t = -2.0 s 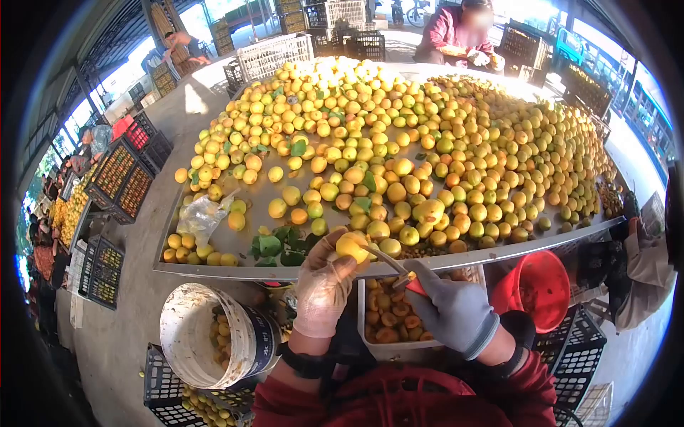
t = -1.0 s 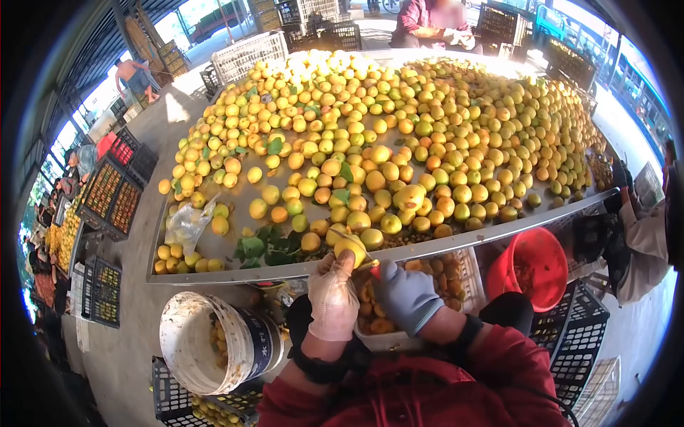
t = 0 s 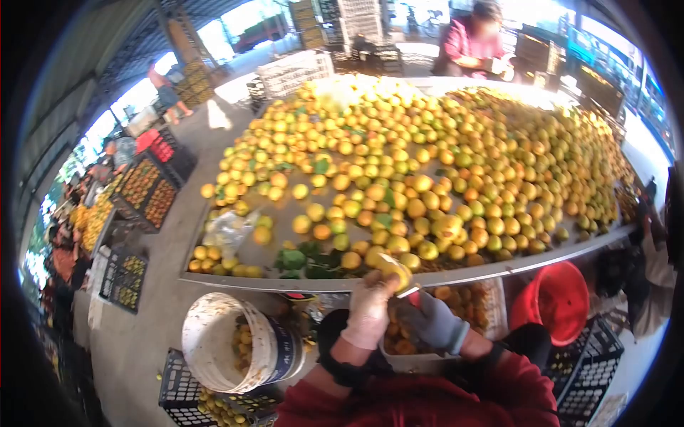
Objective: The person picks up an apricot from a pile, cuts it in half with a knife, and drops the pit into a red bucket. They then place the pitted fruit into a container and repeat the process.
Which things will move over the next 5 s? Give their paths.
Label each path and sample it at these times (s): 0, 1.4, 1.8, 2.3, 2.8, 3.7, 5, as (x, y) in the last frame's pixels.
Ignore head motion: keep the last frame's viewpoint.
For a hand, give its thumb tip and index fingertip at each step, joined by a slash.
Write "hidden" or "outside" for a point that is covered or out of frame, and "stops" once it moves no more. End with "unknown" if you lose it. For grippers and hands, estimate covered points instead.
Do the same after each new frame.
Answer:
red-handled curved knife: (408, 290) (463, 267) (451, 267) (453, 273) (465, 276) (488, 280) (517, 273)
yellow apricot: (397, 276) (448, 294) (430, 296) (432, 301) (443, 302) (412, 283) (424, 287)
left hand: (395, 277)/(397, 271) (448, 310)/(452, 279) (439, 306)/(440, 287) (432, 311)/(444, 297) (443, 309)/(456, 281) (414, 286)/(412, 258) (425, 304)/(428, 265)
right hand: (403, 312)/(409, 310) (442, 300)/(437, 283) (434, 289)/(434, 277) (435, 295)/(433, 300) (446, 303)/(444, 301) (479, 295)/(487, 278) (488, 268)/(479, 272)

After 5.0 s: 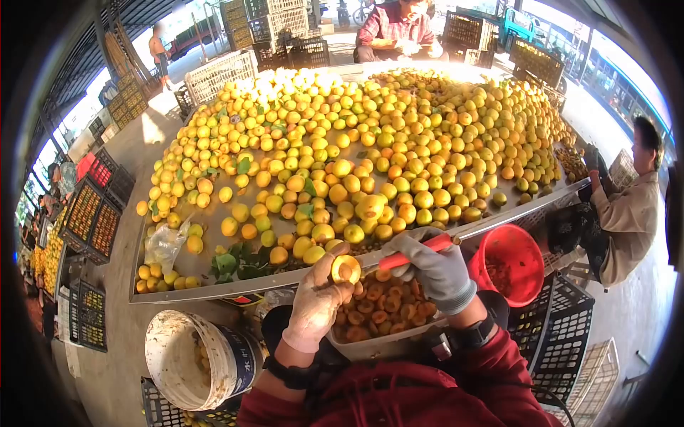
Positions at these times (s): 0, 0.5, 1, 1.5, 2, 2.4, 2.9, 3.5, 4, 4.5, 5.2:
red-handled curved knife: (440, 242) (433, 242) (431, 232) (431, 239) (425, 259) (424, 240) (430, 245) (401, 264) (523, 235) (504, 220) (468, 219)
yellow apricot: (345, 270) (348, 274) (352, 281) (351, 280) (347, 276) (353, 287) (351, 280) (371, 288) (387, 294) hidden hidden
left hand: (349, 288)/(346, 247) (352, 290)/(350, 253) (357, 294)/(356, 261) (355, 293)/(355, 259) (349, 291)/(349, 254) (357, 302)/(365, 263) (360, 288)/(360, 260) (377, 304)/(378, 266) (394, 298)/(397, 260) (301, 200)/(298, 190) (320, 197)/(316, 197)
right hand: (406, 241)/(398, 246) (392, 247)/(382, 232) (390, 253)/(385, 245) (390, 240)/(386, 252) (383, 251)/(373, 256) (394, 239)/(376, 257) (407, 250)/(394, 264) (380, 281)/(371, 273) (510, 241)/(507, 233) (500, 227)/(503, 213) (470, 230)/(471, 214)

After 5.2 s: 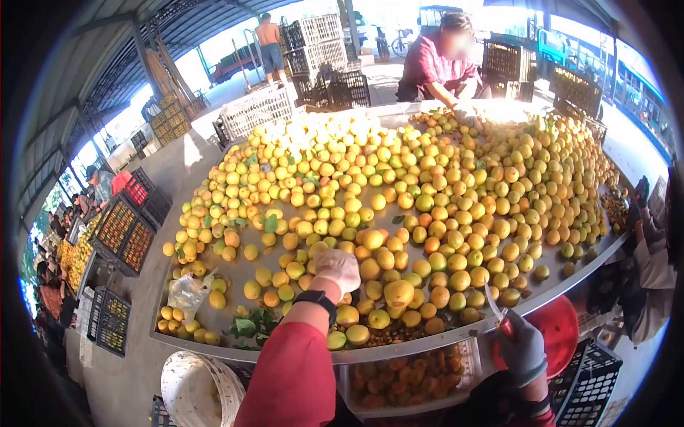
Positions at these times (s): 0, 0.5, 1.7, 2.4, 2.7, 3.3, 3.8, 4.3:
red-handled curved knife: (502, 318) (473, 343) (425, 365) (367, 385) (374, 369) (359, 352) (393, 327) (380, 390)
yellow apricot: hidden hidden (300, 335) (346, 381) (342, 372) (331, 354) (309, 345) (310, 361)
left hand: (346, 275)/(343, 272) (305, 279)/(303, 279) (275, 324)/(302, 315) (327, 381)/(350, 361) (332, 374)/(340, 352) (334, 358)/(328, 337) (297, 346)/(305, 328) (300, 373)/(309, 337)
right hand: (502, 331)/(506, 312) (473, 359)/(477, 338) (425, 378)/(433, 362) (367, 403)/(361, 402) (368, 387)/(372, 376) (350, 366)/(372, 362) (395, 349)/(406, 316) (393, 410)/(386, 377)

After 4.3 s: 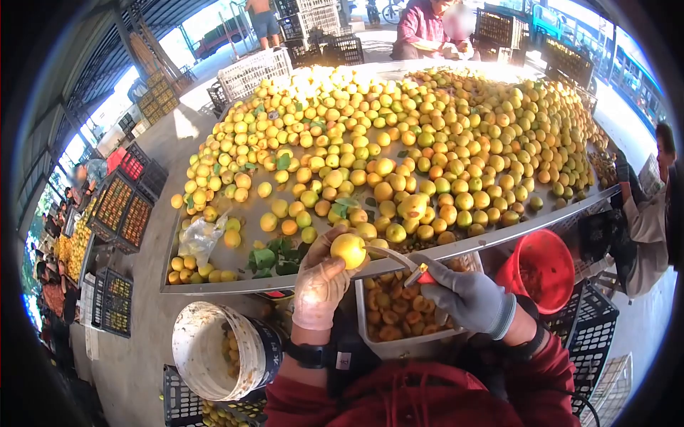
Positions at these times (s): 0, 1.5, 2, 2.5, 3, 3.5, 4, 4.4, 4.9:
red-handled curved knife: (417, 273) (404, 270) (401, 267) (393, 271) (390, 268) (395, 272) (389, 274) (392, 271) (396, 269)
yellow apricot: (348, 251) (343, 254) (342, 251) (336, 249) (343, 242) (354, 246) (361, 246) (368, 247) (377, 251)
left hand: (340, 262)/(345, 229) (346, 270)/(342, 230) (346, 265)/(341, 228) (336, 263)/(333, 226) (325, 244)/(341, 226) (344, 245)/(350, 232) (357, 245)/(364, 229) (361, 248)/(371, 233) (367, 251)/(376, 239)
right hand: (432, 294)/(422, 259) (417, 285)/(412, 260) (414, 282)/(417, 269) (404, 289)/(401, 266) (397, 287)/(408, 276) (398, 289)/(410, 283) (382, 296)/(395, 295) (383, 293)/(397, 287) (384, 289)/(398, 281)

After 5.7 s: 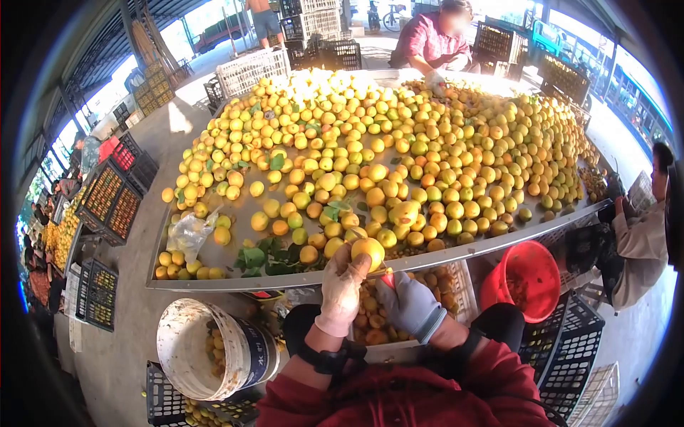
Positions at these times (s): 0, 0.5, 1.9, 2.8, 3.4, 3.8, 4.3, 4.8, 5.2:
red-handled curved knife: (385, 272) (381, 275) (373, 275) (415, 268) (416, 260) (412, 265) (413, 269) (423, 279) (449, 280)
yellow apricot: (367, 254) (365, 257) (353, 258) (356, 258) (391, 279) (396, 282) (399, 287) (396, 284) (393, 281)
left hand: (363, 251)/(369, 243) (352, 252)/(373, 249) (336, 253)/(356, 246) (342, 249)/(362, 246) (398, 294)/(385, 256) (396, 300)/(393, 264) (395, 301)/(396, 266) (400, 295)/(406, 268) (390, 286)/(396, 252)
right hand: (379, 287)/(388, 278) (372, 290)/(385, 277) (371, 290)/(384, 289) (400, 280)/(403, 280) (405, 266)/(395, 273) (391, 282)/(388, 277) (396, 283)/(391, 281) (408, 290)/(400, 295) (429, 290)/(410, 283)

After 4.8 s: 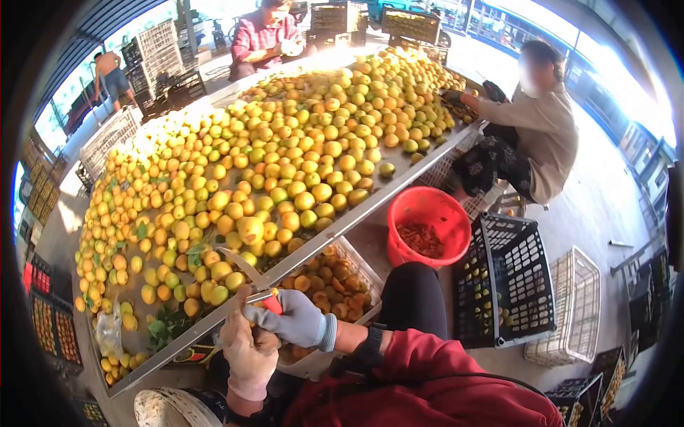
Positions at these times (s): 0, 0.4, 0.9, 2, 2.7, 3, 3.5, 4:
red-handled curved knife: (265, 295) (300, 281) (315, 268) (297, 277) (317, 252) (308, 255) (304, 273) (303, 288)
yellow apricot: (239, 311) (225, 312) (238, 310) (285, 309) (260, 308) (258, 308) (246, 307) (237, 313)
left hand: (248, 319)/(249, 289) (219, 320)/(220, 283) (234, 326)/(229, 284) (299, 320)/(274, 285) (269, 325)/(260, 293) (266, 321)/(249, 287) (257, 322)/(238, 290) (228, 313)/(230, 296)
right hand: (250, 312)/(254, 318) (279, 301)/(267, 299) (301, 279)/(277, 290) (281, 288)/(279, 302) (291, 273)/(285, 272) (273, 273)/(271, 271) (266, 288)/(263, 283) (264, 299)/(259, 293)

